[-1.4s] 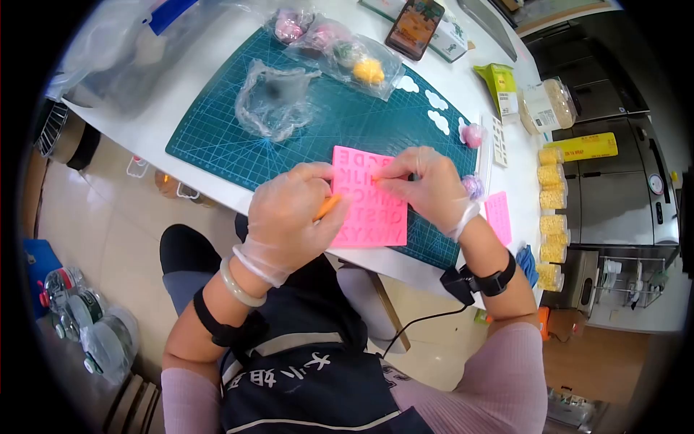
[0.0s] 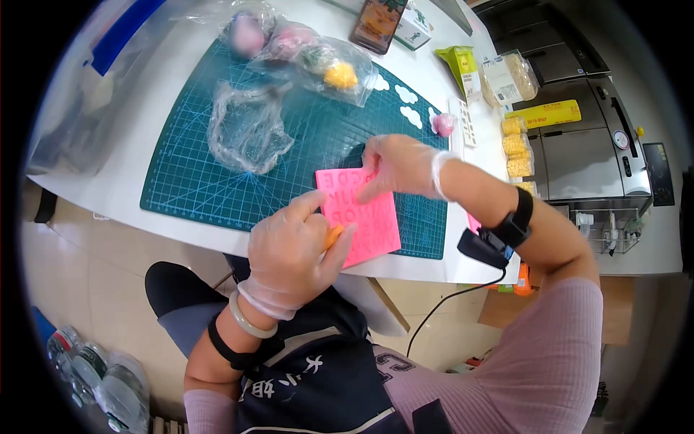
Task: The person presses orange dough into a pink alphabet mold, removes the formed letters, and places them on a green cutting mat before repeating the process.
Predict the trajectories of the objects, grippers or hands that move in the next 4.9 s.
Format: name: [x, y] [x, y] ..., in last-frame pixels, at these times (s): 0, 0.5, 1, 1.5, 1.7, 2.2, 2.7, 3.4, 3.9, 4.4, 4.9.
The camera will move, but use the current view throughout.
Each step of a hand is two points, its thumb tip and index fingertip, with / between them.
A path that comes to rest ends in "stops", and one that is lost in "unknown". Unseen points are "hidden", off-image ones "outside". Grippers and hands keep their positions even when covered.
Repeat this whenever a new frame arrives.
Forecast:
large orange dough piece: [333, 235] [325, 238] [326, 240] [333, 234] [327, 238] [324, 239] [328, 242] hidden hidden [352, 234] [334, 215]
left hand: [350, 227]/[322, 235] [344, 227]/[324, 227] [345, 225]/[323, 228] [351, 223]/[329, 229] [339, 227]/[324, 226] [345, 225]/[326, 227] [349, 229]/[332, 228] [361, 232]/[366, 217] [357, 227]/[367, 215] [362, 227]/[362, 214] [357, 213]/[347, 208]
right hand: [364, 203]/[377, 175] [354, 184]/[365, 171] [366, 194]/[367, 172] [358, 190]/[366, 169] [359, 187]/[361, 172] [362, 191]/[359, 170] [360, 191]/[351, 171] [367, 191]/[354, 165] [372, 186]/[358, 163] [366, 186]/[354, 164] [367, 195]/[355, 171]

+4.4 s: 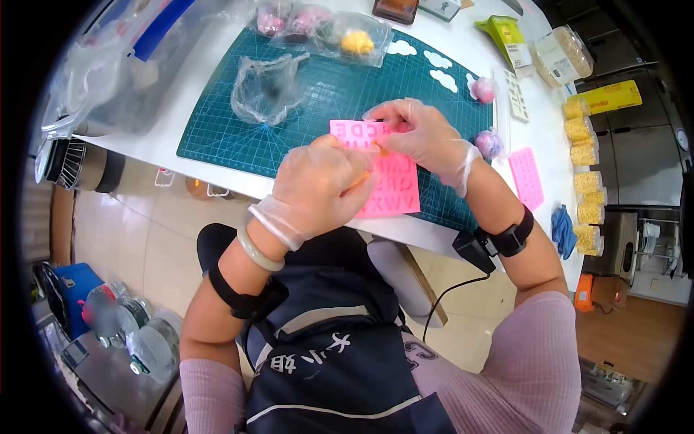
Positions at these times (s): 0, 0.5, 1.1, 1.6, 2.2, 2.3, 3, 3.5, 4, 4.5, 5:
large orange dough piece: [357, 182] [333, 159] [330, 155] [328, 154] hidden hidden hidden [346, 155] hidden hidden hidden
left hand: [367, 175]/[368, 162] [355, 156]/[351, 155] [350, 151]/[346, 153] [347, 153]/[346, 155] [344, 147]/[353, 142] [346, 150]/[356, 143] [346, 152]/[355, 147] [353, 154]/[359, 147] [365, 149]/[368, 139] [370, 144]/[373, 138] [372, 139]/[377, 137]

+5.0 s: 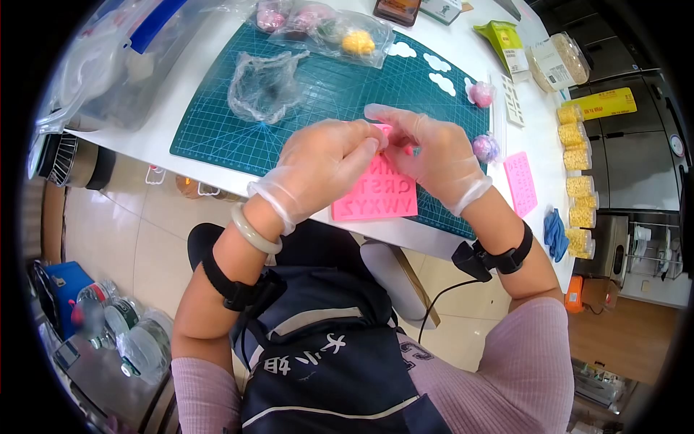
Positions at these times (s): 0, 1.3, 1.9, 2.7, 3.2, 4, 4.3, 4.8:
left hand: [373, 141]/[377, 139] [326, 117]/[345, 118] [330, 124]/[345, 122] stops
right hand: [390, 142]/[375, 110] [379, 153]/[390, 132] [376, 145]/[386, 134] [374, 152]/[386, 133] [375, 148]/[388, 132] [376, 150]/[391, 132] [373, 156]/[385, 129] [371, 153]/[385, 133]

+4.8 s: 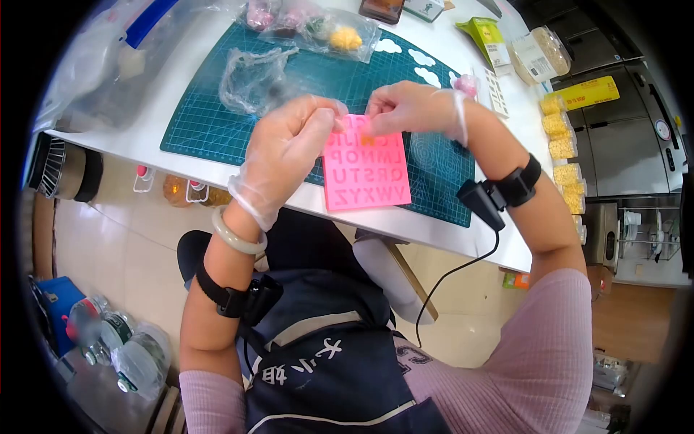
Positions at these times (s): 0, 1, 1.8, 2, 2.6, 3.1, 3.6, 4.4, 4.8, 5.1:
left hand: [326, 111]/[340, 115] [332, 109]/[340, 111] [324, 102]/[332, 108] [323, 104]/[332, 110] [330, 109]/[342, 118] [355, 148]/[362, 142] [351, 159]/[365, 145] [317, 121]/[326, 119] stops
right hand: [363, 142]/[375, 125] [364, 137]/[374, 121] [370, 129]/[376, 120] [366, 133]/[372, 121] [383, 134]/[376, 126] [382, 135]/[381, 131] [377, 130]/[381, 126] [374, 115]/[386, 114] [368, 131]/[381, 117] [369, 134]/[380, 117]

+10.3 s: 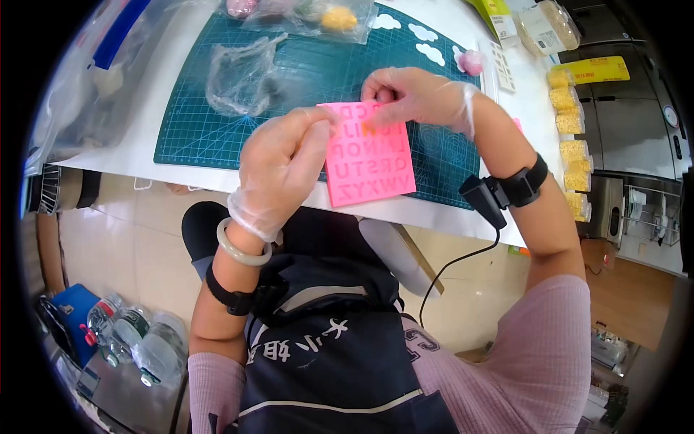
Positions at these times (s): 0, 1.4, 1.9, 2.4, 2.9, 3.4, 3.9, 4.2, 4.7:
pink alphabet mold: [368, 153] [371, 146] [370, 141] [371, 138] [365, 138] [363, 137] [365, 140] [366, 147] [366, 148]
left hand: [324, 124]/[331, 121] [330, 130]/[341, 112] [333, 148]/[368, 113] [321, 128]/[338, 97] [312, 135]/[333, 102] [326, 138]/[336, 105] [314, 137]/[337, 107] [322, 136]/[342, 103] [322, 137]/[342, 104]
right hand: [376, 127]/[374, 106] [377, 131]/[371, 88] [396, 116]/[391, 77] [395, 158]/[381, 108] [393, 150]/[377, 114] [400, 159]/[382, 123] [404, 139]/[398, 112] [371, 123]/[391, 102] [377, 124]/[392, 102]

